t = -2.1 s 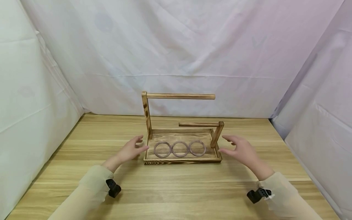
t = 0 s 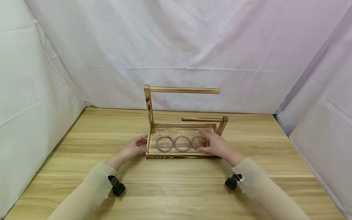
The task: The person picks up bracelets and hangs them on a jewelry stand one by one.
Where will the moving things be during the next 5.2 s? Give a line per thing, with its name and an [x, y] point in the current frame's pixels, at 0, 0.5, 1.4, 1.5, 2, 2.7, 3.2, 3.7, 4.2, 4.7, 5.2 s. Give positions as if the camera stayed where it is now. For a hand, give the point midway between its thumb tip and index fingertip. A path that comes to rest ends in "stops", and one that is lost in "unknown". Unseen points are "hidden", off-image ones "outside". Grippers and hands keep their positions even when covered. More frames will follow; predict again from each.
translucent lilac bangle: [200, 143] [200, 143] [199, 143] [199, 142] [199, 142] [199, 142] [201, 142] [205, 142] [209, 141] [212, 137] [216, 133]
right hand: [199, 141] [195, 142] [195, 144] [195, 144] [195, 144] [197, 142] [200, 140] [204, 140] [207, 139] [212, 136] [216, 130]

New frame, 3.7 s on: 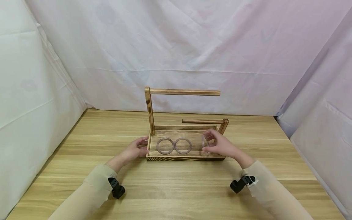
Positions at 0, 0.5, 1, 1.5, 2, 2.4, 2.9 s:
translucent lilac bangle: [205, 144] [209, 143] [213, 139] [217, 135] [220, 130] [222, 123] [224, 117]
right hand: [204, 143] [208, 141] [212, 138] [216, 133] [220, 125] [222, 120] [225, 112]

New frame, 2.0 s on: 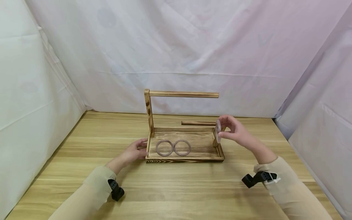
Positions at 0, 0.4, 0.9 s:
translucent lilac bangle: [218, 131] [221, 125] [222, 118]
right hand: [218, 127] [220, 121] [224, 114]

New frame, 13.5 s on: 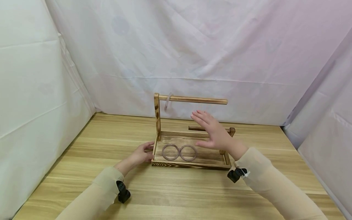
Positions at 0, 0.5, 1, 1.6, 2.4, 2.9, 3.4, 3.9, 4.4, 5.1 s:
right hand: [193, 130] [188, 145] [186, 152] [185, 151] [183, 150] [182, 152] [181, 155] [181, 155] [182, 154] [184, 153]

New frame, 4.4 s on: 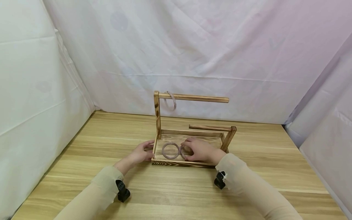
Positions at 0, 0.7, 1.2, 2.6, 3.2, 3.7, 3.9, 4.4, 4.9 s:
translucent lilac bangle: [188, 151] [188, 150] [190, 151] [200, 151] [205, 151] [210, 150] [212, 148] [217, 144] [221, 140]
right hand: [183, 152] [184, 152] [188, 152] [198, 151] [203, 150] [209, 148] [211, 146] [217, 140] [221, 135]

